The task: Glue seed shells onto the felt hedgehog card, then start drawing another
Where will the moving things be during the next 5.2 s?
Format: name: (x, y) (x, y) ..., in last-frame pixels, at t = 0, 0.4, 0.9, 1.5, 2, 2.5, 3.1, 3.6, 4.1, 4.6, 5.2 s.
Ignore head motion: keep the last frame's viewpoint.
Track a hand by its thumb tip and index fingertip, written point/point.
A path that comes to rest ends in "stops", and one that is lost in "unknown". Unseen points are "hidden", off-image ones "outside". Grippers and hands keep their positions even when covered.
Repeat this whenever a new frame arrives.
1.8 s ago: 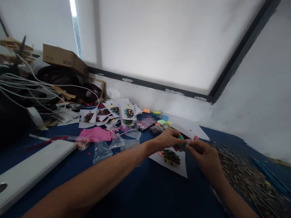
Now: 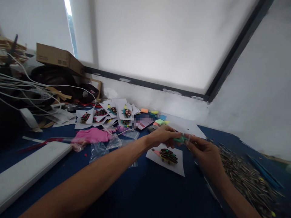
left hand: (185, 134)/(180, 141) (182, 141)/(181, 137) (182, 142)/(180, 136) (182, 141)/(180, 136) (182, 141)/(180, 134) (182, 142)/(181, 136) (179, 142)/(180, 136) (179, 139)/(179, 135) (183, 141)/(181, 137) (183, 138)/(179, 136) (181, 142)/(180, 138)
right hand: (186, 142)/(184, 136) (187, 142)/(185, 138) (186, 143)/(186, 142) (189, 141)/(184, 139) (186, 143)/(187, 143) (184, 143)/(184, 144) (184, 142)/(181, 141) (184, 143)/(182, 143) (187, 141)/(185, 142) (186, 141)/(184, 141) (185, 146)/(184, 144)

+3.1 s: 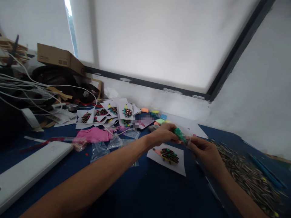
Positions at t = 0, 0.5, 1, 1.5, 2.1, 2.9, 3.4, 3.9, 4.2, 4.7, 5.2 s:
small plastic bag of green clay: (181, 136) (181, 135) (182, 136) (182, 136) (181, 136) (179, 138) (177, 134) (178, 137) (176, 135) (170, 134) (171, 137)
pinch of green clay: hidden hidden hidden hidden hidden hidden (189, 140) (187, 142) (191, 139) (195, 138) (194, 139)
left hand: (180, 141)/(181, 135) (180, 139)/(180, 135) (184, 141)/(182, 136) (184, 137)/(180, 135) (182, 141)/(181, 137) (179, 141)/(179, 137) (177, 138)/(177, 134) (185, 144)/(179, 139) (180, 141)/(177, 132) (172, 134)/(168, 133) (168, 138)/(172, 134)
right hand: (185, 141)/(182, 140) (185, 142)/(183, 142) (188, 140)/(186, 141) (187, 141)/(185, 141) (186, 145)/(185, 143) (182, 147)/(183, 146) (185, 142)/(186, 140) (182, 145)/(183, 146) (188, 139)/(186, 142) (191, 137)/(189, 136) (190, 139)/(191, 140)

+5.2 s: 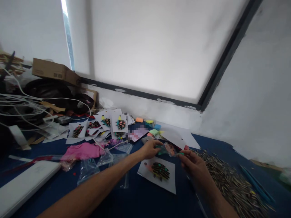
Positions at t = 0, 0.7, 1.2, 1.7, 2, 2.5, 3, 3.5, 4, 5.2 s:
left hand: (159, 150)/(164, 146) (179, 154)/(175, 159) (174, 151)/(169, 154) unknown
right hand: (177, 154)/(180, 154) (172, 158)/(171, 155) (181, 151)/(184, 161) (180, 154)/(178, 153) (183, 154)/(181, 157) (176, 155)/(174, 155) (173, 157)/(171, 156) (173, 157)/(170, 157) (175, 160)/(174, 162) (172, 159)/(172, 162)

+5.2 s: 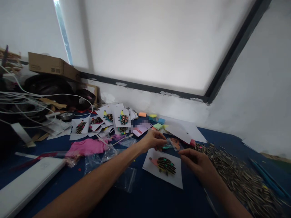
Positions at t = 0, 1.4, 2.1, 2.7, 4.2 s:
left hand: (170, 143)/(165, 141) (159, 145)/(163, 145) stops
right hand: (179, 155)/(179, 158) (174, 168)/(173, 170) (173, 167)/(172, 171) (173, 168)/(173, 172) (174, 167)/(171, 171)

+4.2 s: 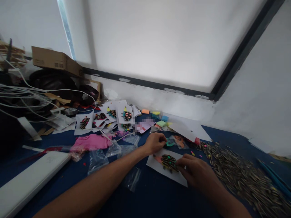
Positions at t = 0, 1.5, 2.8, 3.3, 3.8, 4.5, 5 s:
small plastic bag of green clay: (170, 142) (170, 142) (180, 144) (179, 148) (178, 150) (180, 145) (190, 145)
small plastic bag of brown clay: hidden hidden (154, 132) (154, 132) (154, 132) (154, 132) (163, 136)
left hand: (164, 143)/(167, 142) (167, 145)/(169, 138) (180, 147)/(182, 148) (185, 148)/(186, 150) (184, 147)/(183, 152) (176, 137)/(175, 140) (155, 136)/(158, 137)
right hand: (178, 165)/(175, 169) (189, 148)/(189, 151) (191, 148)/(190, 149) (190, 149)/(189, 150) (188, 151)/(184, 150) (192, 148)/(194, 151) (200, 150)/(200, 151)

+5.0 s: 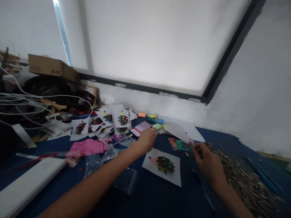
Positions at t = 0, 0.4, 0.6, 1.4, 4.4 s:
small plastic bag of brown clay: (158, 138) (164, 140) stops
left hand: (150, 139)/(154, 140) (157, 141)/(164, 138) (158, 139)/(163, 138) (152, 149)/(155, 150) (158, 156)/(159, 155)
right hand: (193, 150)/(193, 151) (189, 153)/(185, 152) (188, 152)/(183, 149) (179, 159)/(179, 163) (142, 131)/(141, 127)

